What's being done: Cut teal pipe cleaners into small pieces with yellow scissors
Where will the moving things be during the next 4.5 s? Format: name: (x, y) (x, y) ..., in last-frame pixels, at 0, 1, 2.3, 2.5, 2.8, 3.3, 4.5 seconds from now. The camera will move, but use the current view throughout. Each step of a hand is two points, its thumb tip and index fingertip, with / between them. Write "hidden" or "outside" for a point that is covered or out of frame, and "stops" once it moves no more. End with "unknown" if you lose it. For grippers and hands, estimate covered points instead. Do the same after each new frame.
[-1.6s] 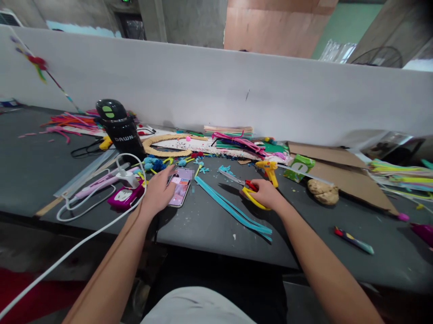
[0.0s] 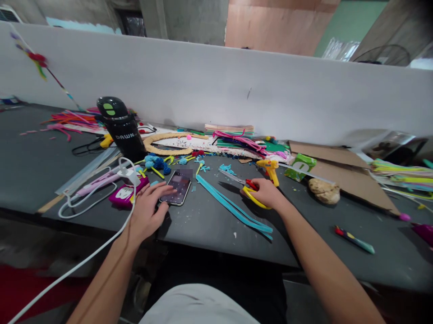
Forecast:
yellow and red handled scissors: (246, 185) (247, 186) (248, 183) (249, 182) (251, 180) (255, 185) (253, 185)
left hand: (168, 201)/(176, 190) (165, 205)/(177, 191) (170, 199)/(171, 186) stops
right hand: (244, 192)/(254, 193) (244, 192)/(255, 194) (244, 188)/(255, 189) (244, 188)/(254, 189) (246, 185)/(256, 188) (253, 189)/(261, 189) (248, 191)/(260, 192)

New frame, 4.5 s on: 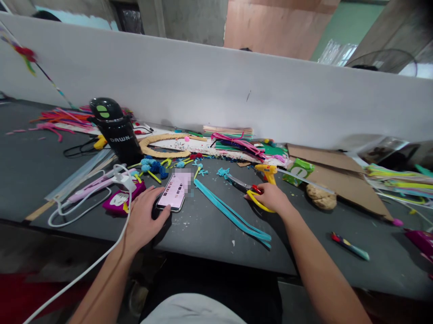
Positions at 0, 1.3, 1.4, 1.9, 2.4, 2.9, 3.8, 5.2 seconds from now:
left hand: (168, 206)/(167, 190) (168, 203)/(168, 195) (167, 203)/(167, 194) (165, 205)/(166, 191) (166, 212)/(177, 205) (156, 207)/(165, 198) (160, 208)/(169, 200) (163, 205)/(165, 195)

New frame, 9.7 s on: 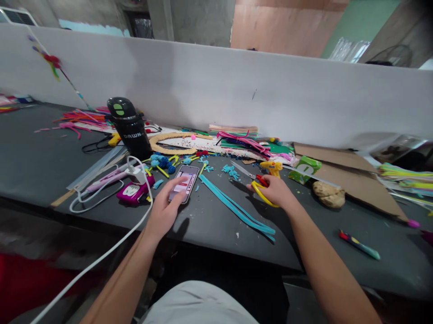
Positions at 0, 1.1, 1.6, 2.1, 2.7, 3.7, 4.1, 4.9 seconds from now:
left hand: (184, 190)/(187, 178) (234, 172)/(231, 172) (237, 162)/(233, 162) (234, 173)/(232, 172) (235, 159)/(231, 166) (230, 154)/(228, 162) stops

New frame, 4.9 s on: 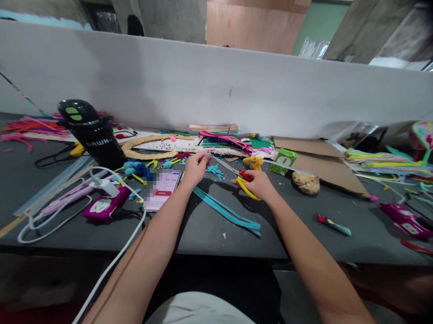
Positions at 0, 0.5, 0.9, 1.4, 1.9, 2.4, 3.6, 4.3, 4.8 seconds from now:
yellow and red handled scissors: (240, 176) (240, 176) (241, 177) (241, 177) (244, 172) (241, 175) (238, 191) stops
short teal pipe cleaner piece: (210, 155) (210, 155) (210, 156) (210, 156) hidden hidden (205, 174) stops
left hand: (211, 154)/(210, 162) (211, 155)/(210, 163) (211, 154)/(209, 164) (211, 155)/(208, 165) (210, 155)/(208, 166) (213, 158)/(210, 169) (204, 171)/(199, 180) stops
right hand: (234, 183)/(249, 185) (234, 182)/(249, 185) (235, 182)/(249, 185) (235, 183)/(249, 185) (234, 179)/(248, 182) (234, 180)/(248, 183) (235, 196)/(244, 195) stops

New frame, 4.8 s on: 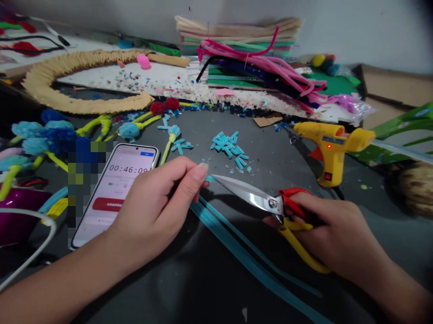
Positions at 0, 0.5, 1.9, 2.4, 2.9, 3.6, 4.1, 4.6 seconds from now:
left hand: (204, 173)/(198, 195) (203, 173)/(191, 198) (202, 173)/(194, 199) (203, 174)/(195, 200) (201, 171)/(195, 200) (202, 173)/(186, 205) stops
right hand: (271, 221)/(284, 220) (271, 221)/(283, 220) (284, 220)/(288, 224) (284, 224)/(287, 222) (281, 220)/(292, 223) (282, 221)/(290, 223) (276, 220)/(290, 221) (279, 220)/(293, 221)

